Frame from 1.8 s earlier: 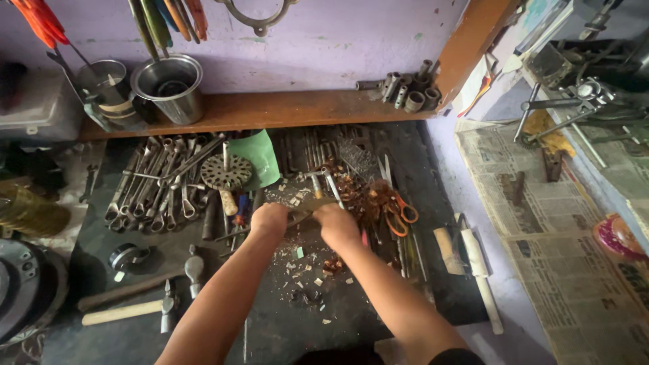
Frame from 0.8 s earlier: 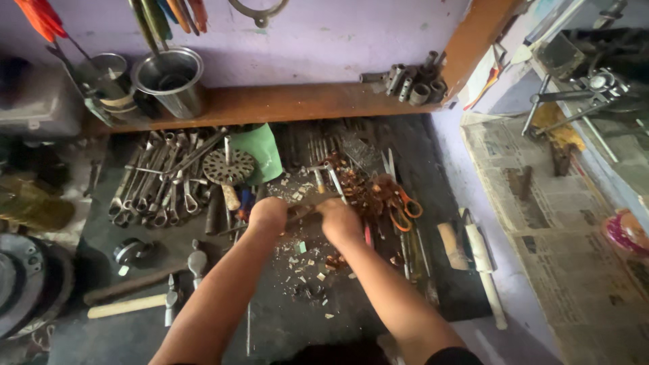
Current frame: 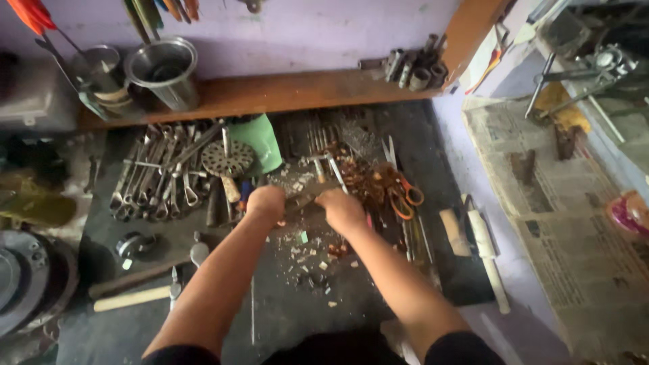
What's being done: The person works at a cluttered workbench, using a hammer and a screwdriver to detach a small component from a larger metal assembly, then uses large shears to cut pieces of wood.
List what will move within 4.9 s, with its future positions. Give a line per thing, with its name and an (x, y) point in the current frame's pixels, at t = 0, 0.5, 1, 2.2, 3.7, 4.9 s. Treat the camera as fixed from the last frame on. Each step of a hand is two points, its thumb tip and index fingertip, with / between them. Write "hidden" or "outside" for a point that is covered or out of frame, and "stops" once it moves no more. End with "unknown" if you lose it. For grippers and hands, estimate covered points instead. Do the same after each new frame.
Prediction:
large rusty metal shears: (296, 201) (296, 203) (296, 203) (295, 208) (297, 203) (282, 194)
small hammer with orange-brown wooden handle: (321, 175) (321, 175) (321, 175) (321, 175) (321, 175) (335, 179)
left hand: (280, 219)/(276, 208) (282, 226)/(277, 208) (282, 226)/(275, 210) (283, 228)/(276, 213) (281, 224)/(277, 209) (262, 212)/(262, 212)
right hand: (328, 207)/(319, 202) (329, 203)/(322, 198) (328, 199)/(323, 192) (328, 199)/(316, 190) (328, 193)/(327, 195) (338, 193)/(338, 196)

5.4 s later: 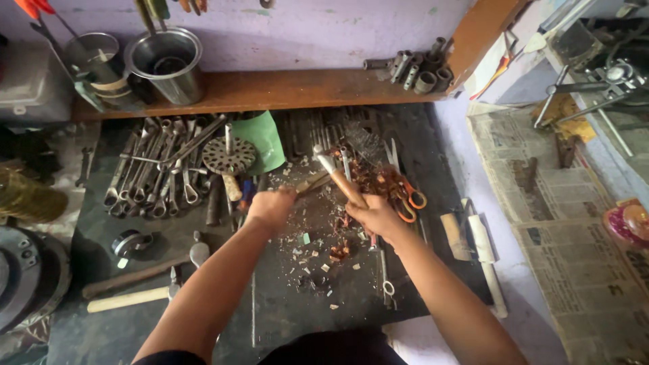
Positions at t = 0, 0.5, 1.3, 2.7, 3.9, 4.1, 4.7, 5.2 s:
small hammer with orange-brown wooden handle: (341, 180) (351, 178) (329, 196) (342, 172) (341, 162) (336, 169) (351, 149) (298, 139)
left hand: (284, 211)/(288, 197) (286, 214)/(278, 202) (283, 211)/(273, 202) (284, 213)/(275, 203) (284, 211)/(275, 201) stops
right hand: (348, 209)/(351, 211) (353, 190)/(350, 191) (329, 209)/(335, 219) (337, 181)/(344, 177) (339, 179)/(350, 180) (336, 180)/(348, 178) (334, 163)/(338, 163) (346, 191)/(342, 178)

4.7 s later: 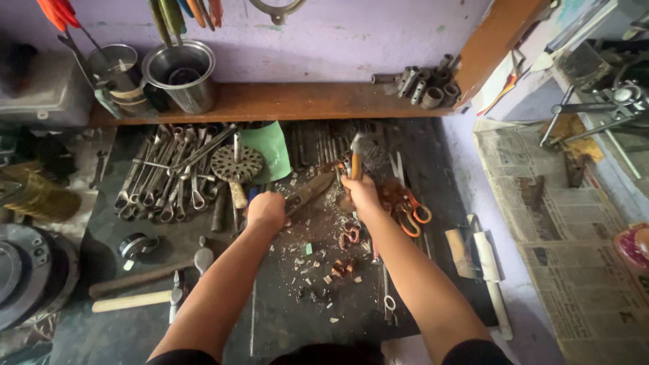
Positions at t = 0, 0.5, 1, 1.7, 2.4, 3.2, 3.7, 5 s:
large rusty metal shears: (300, 197) (302, 197) (303, 208) stops
small hammer with orange-brown wooden handle: (356, 165) (304, 155) stops
left hand: (289, 223)/(279, 213) (283, 217)/(279, 211) (289, 234)/(281, 220) (288, 238)/(278, 222) (286, 238)/(280, 221) (292, 236)/(283, 219) stops
right hand: (338, 178)/(343, 178) (349, 207)/(346, 194) (342, 186)/(336, 178) (337, 197)/(323, 191) (345, 218)/(325, 191) (347, 219)/(327, 195) (350, 217)/(332, 188) (352, 219)/(327, 189)

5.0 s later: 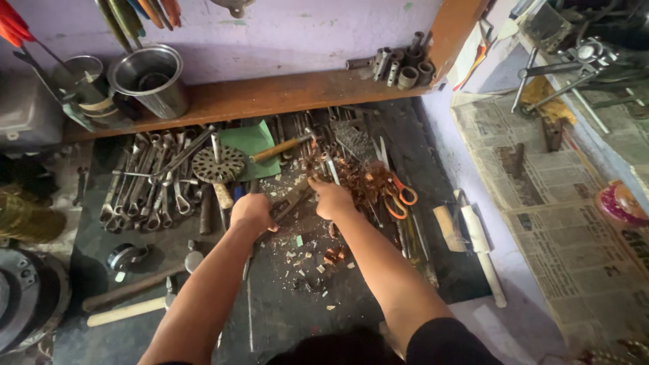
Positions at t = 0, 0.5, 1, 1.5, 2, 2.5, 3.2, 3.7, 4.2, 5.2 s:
right hand: (333, 205)/(305, 179) (333, 207)/(303, 182) (321, 211)/(295, 186) (316, 204)/(299, 174) (319, 207)/(298, 182) (313, 208)/(298, 177) (327, 205)/(306, 180) (317, 209)/(298, 180) (314, 211)/(288, 180) (320, 209)/(302, 179)

